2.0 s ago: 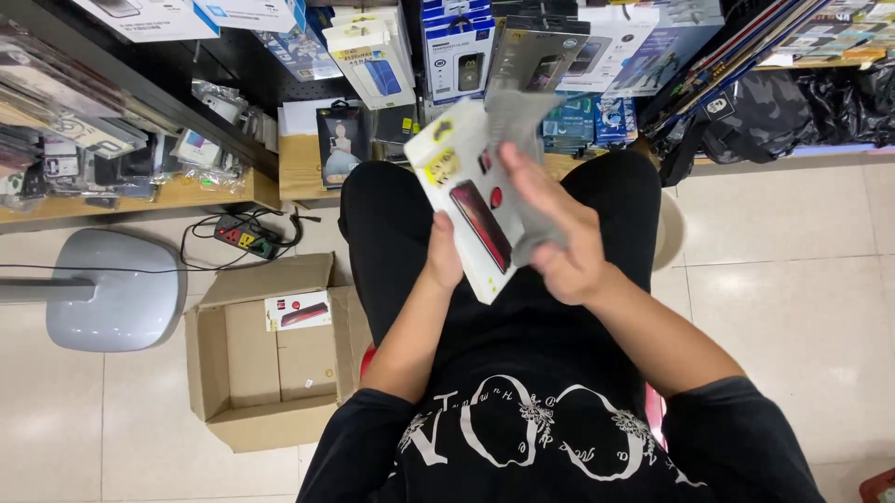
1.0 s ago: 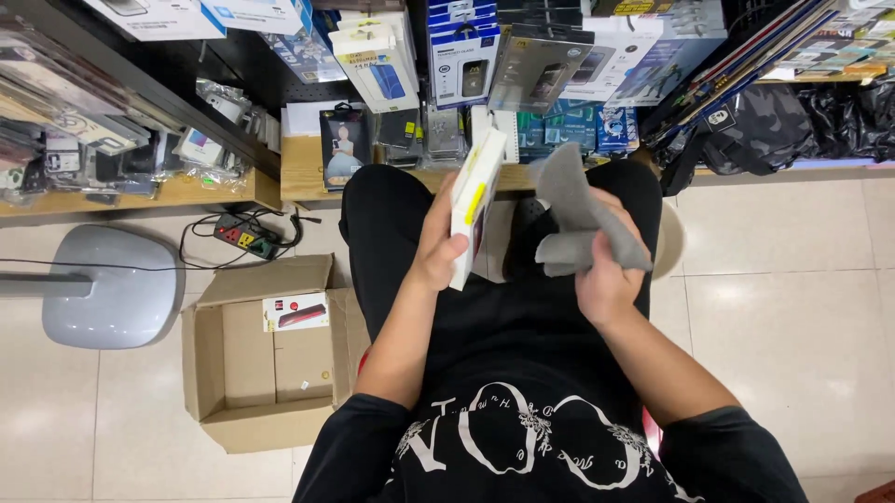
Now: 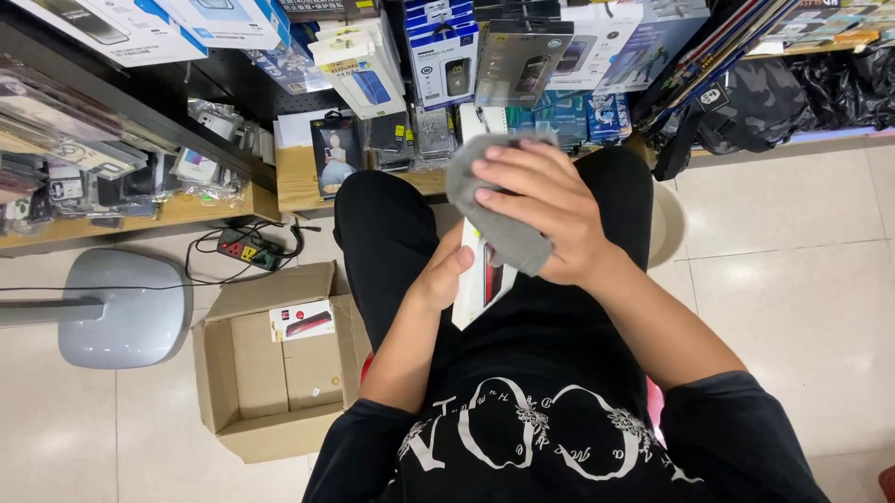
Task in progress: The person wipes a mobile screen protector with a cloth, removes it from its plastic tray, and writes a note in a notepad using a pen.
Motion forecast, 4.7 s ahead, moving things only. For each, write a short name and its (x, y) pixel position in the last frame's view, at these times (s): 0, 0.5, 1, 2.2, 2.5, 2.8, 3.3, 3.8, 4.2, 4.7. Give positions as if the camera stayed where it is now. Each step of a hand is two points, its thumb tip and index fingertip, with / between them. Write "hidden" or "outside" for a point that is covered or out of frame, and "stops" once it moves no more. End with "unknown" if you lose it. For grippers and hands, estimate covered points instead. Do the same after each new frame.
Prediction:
white screen protector box: (481, 272) (479, 233) (499, 238) (435, 177) (428, 183) (466, 233) (443, 169) (472, 290) (483, 248) (465, 262)
gray cleaning cloth: (496, 198) (567, 186) (530, 193) (472, 291) (561, 260) (505, 146) (467, 242) (479, 176) (475, 157) (465, 154)
left hand: (474, 250)/(500, 205) (428, 199)/(471, 204) (491, 228)/(465, 162) (375, 159)/(426, 137) (363, 156)/(431, 127) (420, 186)/(472, 193) (395, 162)/(443, 140) (420, 176)/(478, 163) (436, 189)/(495, 174) (404, 180)/(452, 151)
right hand: (479, 253)/(473, 201) (553, 166)/(548, 172) (535, 190)/(531, 188) (473, 347)/(442, 305) (599, 247)/(589, 226) (482, 237)/(463, 164) (444, 310)/(419, 270) (448, 254)/(423, 201) (462, 162)/(464, 101) (446, 238)/(430, 182)

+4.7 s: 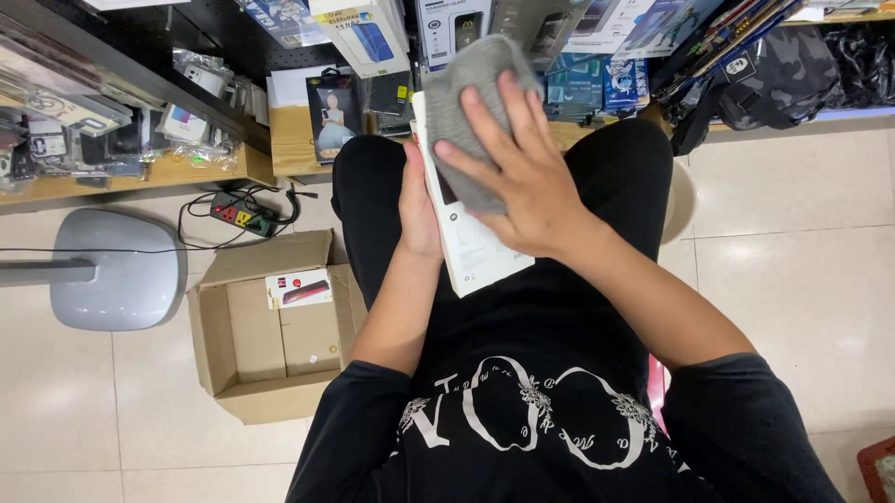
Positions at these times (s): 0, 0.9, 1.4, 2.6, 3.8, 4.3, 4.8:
white screen protector box: (473, 238) (388, 162) (370, 176) (417, 166) (463, 182) (519, 168) (525, 180)
gray cleaning cloth: (478, 119) (524, 200) (501, 231) (585, 190) (644, 144) (640, 149) (650, 145)
left hand: (409, 146)/(463, 115) (300, 184)/(334, 118) (308, 237)/(308, 145) (341, 140)/(432, 89) (389, 144)/(494, 107) (502, 227)/(513, 130) (544, 221)/(500, 122)
right hand: (454, 212)/(439, 149) (547, 209)/(523, 185) (527, 222)/(500, 191) (649, 168)/(605, 156) (671, 143)/(671, 124) (686, 157)/(721, 123) (662, 138)/(692, 102)

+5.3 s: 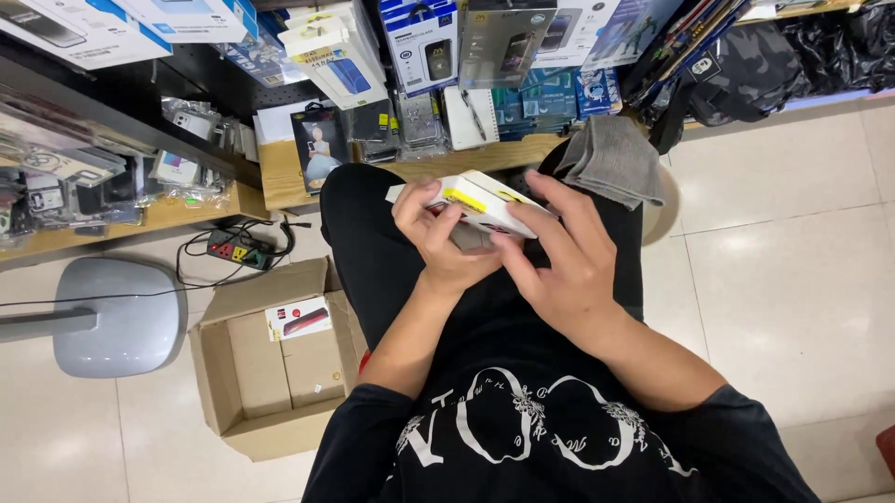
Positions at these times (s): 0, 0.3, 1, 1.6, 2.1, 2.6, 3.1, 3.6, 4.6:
white screen protector box: (475, 204) (470, 218) (464, 215) (453, 215) (459, 205) (460, 208) (468, 207) (488, 194) (486, 245)
left hand: (506, 231)/(455, 212) (494, 242)/(471, 242) (500, 231)/(458, 214) (491, 246)/(447, 233) (498, 238)/(449, 231) (495, 242)/(459, 227) (497, 219)/(457, 208) (529, 203)/(460, 167) (485, 217)/(480, 203)
right hand: (497, 230)/(509, 207) (494, 238)/(515, 211) (498, 226)/(515, 227) (481, 235)/(499, 231) (489, 230)/(498, 237) (482, 232)/(504, 228) (482, 220)/(511, 216) (523, 186)/(528, 179) (593, 183)/(605, 160)

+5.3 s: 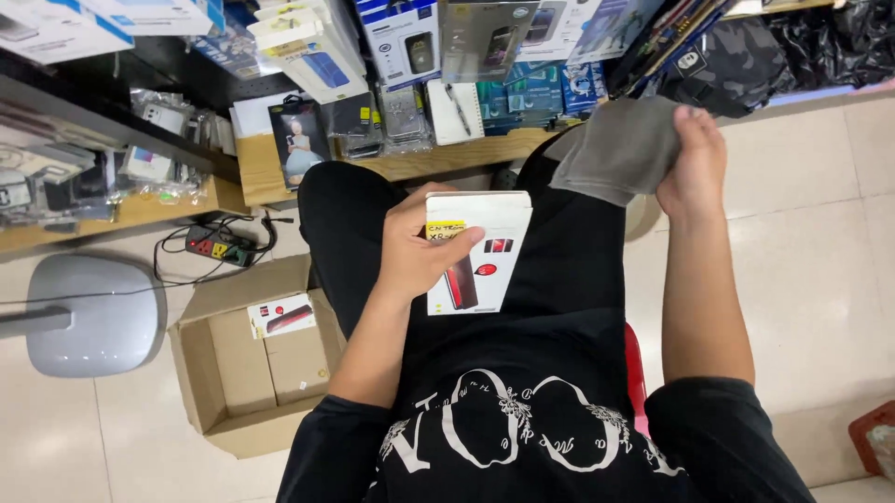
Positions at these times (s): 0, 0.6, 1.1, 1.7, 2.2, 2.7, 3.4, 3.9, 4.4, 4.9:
white screen protector box: (477, 251) (474, 238) (472, 223) (453, 214) (462, 196) (468, 207) (476, 221) (465, 222) (491, 234) (503, 260)
gray cleaning cloth: (618, 148) (460, 223) (515, 211) (507, 207) (522, 197) (480, 200) (533, 176) (578, 204) stops
left hand: (481, 229)/(471, 212) (462, 244)/(446, 239) (476, 232)/(470, 225) (464, 221)/(461, 213) (470, 204)/(465, 195) (466, 231)/(461, 236) (478, 216)/(468, 203) (464, 206)/(456, 194) (497, 243)/(503, 243) (503, 267)/(500, 251)
right hand: (681, 112)/(681, 121) (434, 300)/(428, 272) (535, 187)/(527, 171) (498, 195)/(496, 179) (534, 182)/(543, 163) (458, 288)/(435, 273) (561, 160)/(560, 147) (622, 173)/(615, 174) (510, 260)/(511, 236) (515, 263)/(529, 285)

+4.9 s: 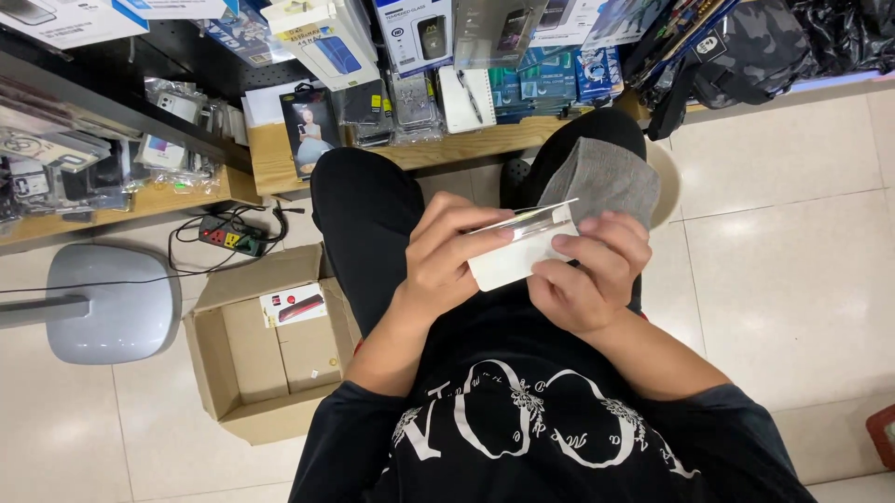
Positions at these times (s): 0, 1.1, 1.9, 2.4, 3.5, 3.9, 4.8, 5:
white screen protector box: (520, 245) (487, 282) (483, 270) (494, 270) (492, 273) (495, 269) (405, 277) (412, 289)
clear plastic tray with screen protector: hidden hidden (479, 294) (496, 293) hidden hidden (565, 169) (542, 199)
left hand: (521, 250)/(518, 234) (474, 313)/(448, 304) (475, 300)/(453, 302) (489, 293)/(478, 297) (500, 299)/(488, 249) (510, 298)/(493, 250) (427, 311)/(370, 252) (441, 333)/(388, 272)
right hand: (532, 249)/(545, 271) (513, 306)/(510, 313) (506, 290)/(498, 283) (515, 299)/(515, 287) (518, 283)/(510, 269) (524, 275)/(523, 278) (637, 119)/(643, 121) (593, 136)/(592, 132)

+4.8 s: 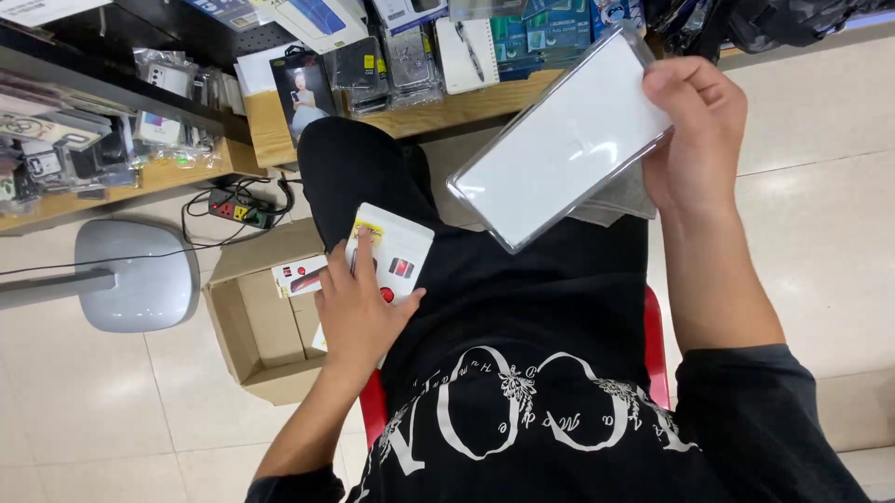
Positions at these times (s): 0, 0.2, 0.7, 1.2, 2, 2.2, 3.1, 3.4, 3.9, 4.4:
white screen protector box: (380, 268) (391, 280) (304, 334) stops
gray cleaning cloth: (615, 200) (615, 200) (615, 200) (605, 161) (390, 223) (408, 270) (424, 227) (432, 220) (471, 86) (492, 207)
clear plastic tray with screen protector: (562, 140) (536, 175) (471, 235) (419, 219) (416, 118) (402, 144) (415, 135) (433, 120) (490, 202) (443, 148)
left hand: (422, 290)/(360, 233) (438, 312)/(381, 252) (449, 269)/(503, 205) (401, 253)/(439, 184) (428, 219)/(462, 185) (428, 207)/(466, 173) (380, 169)/(426, 129) (407, 165)/(409, 102) (490, 238)/(476, 154) (479, 177)/(373, 117)
right hand: (646, 80)/(652, 82) (594, 101)/(593, 97) (538, 132)/(522, 96) (646, 150)/(656, 145) (410, 297)/(383, 240) (420, 338)/(388, 293) (427, 294)/(408, 238) (448, 275)/(435, 209) (544, 95)/(503, 71) (476, 220)/(479, 186)

